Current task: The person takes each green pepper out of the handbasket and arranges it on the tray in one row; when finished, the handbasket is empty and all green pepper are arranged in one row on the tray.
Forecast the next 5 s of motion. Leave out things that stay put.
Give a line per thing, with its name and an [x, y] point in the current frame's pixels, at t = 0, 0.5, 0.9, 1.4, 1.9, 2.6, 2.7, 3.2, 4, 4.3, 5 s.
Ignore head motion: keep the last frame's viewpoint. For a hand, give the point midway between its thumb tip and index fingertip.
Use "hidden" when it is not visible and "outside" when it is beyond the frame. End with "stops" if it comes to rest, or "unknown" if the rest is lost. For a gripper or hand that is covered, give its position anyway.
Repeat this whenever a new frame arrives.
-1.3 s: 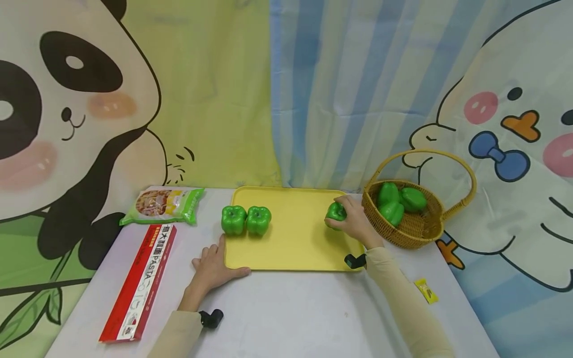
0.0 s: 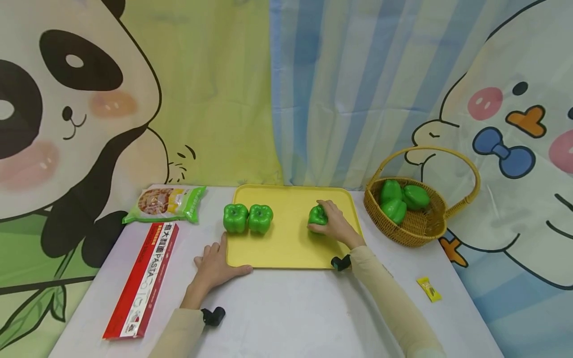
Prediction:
green bell pepper: [319, 217] [313, 216] [303, 218] [289, 219] stops
right hand: [310, 214] [305, 214] [295, 217] [281, 219] [277, 218] [275, 218] [276, 218] [297, 217] [324, 210] [332, 205] [351, 204]

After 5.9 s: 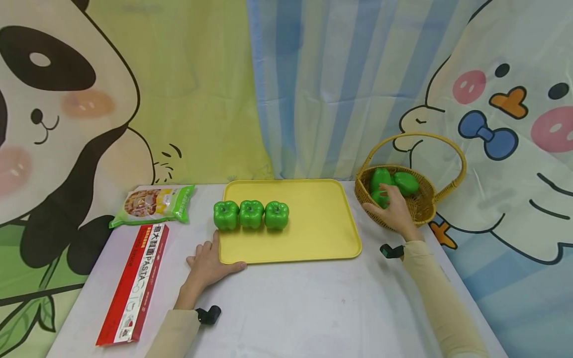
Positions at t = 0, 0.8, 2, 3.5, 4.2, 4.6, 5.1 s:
green bell pepper: [381, 198] [382, 195] [398, 201] [404, 194] [405, 194] [405, 193] [403, 189]
right hand: [371, 195] [373, 187] [397, 192] [402, 190] [405, 191] [405, 189] [402, 184]

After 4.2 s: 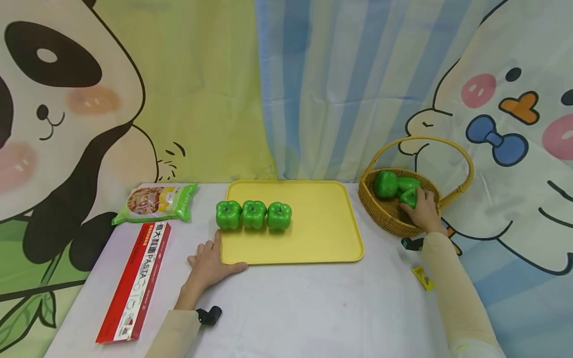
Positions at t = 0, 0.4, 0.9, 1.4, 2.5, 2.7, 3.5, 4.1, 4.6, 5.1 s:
green bell pepper: [410, 198] [410, 197] [409, 193] [401, 194] [345, 207] [335, 210] [313, 217] [302, 216] stops
right hand: [410, 194] [410, 193] [407, 188] [398, 187] [339, 199] [329, 203] [307, 213] [296, 213] stops

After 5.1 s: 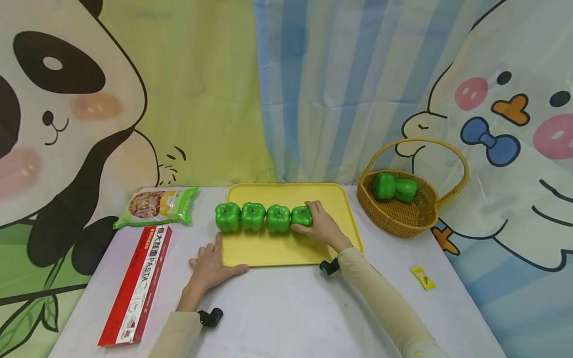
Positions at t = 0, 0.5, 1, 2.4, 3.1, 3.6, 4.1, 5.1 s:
green bell pepper: [406, 190] [406, 190] [406, 190] [404, 188] [400, 184] [398, 181] [405, 190] [405, 190]
right hand: [297, 215] [312, 214] [350, 202] [393, 183] [391, 174] [389, 173] [390, 171] [384, 178]

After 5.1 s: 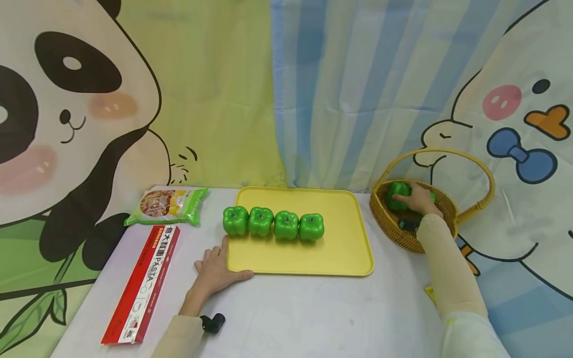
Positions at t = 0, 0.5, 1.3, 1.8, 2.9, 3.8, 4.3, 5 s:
green bell pepper: [399, 196] [400, 196] [409, 194] [412, 198] [396, 200] [374, 201] [363, 206] [346, 226]
right hand: [400, 188] [401, 189] [412, 185] [415, 192] [398, 195] [373, 196] [361, 203] [340, 225]

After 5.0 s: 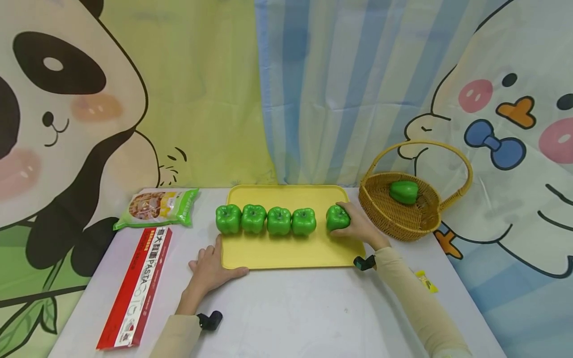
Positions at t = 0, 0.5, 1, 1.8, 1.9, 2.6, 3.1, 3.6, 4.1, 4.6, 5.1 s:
right hand: [332, 218] [325, 223] [322, 222] [330, 220] [334, 218] [382, 190] [402, 175] [412, 169] [415, 168] [418, 171] [416, 181]

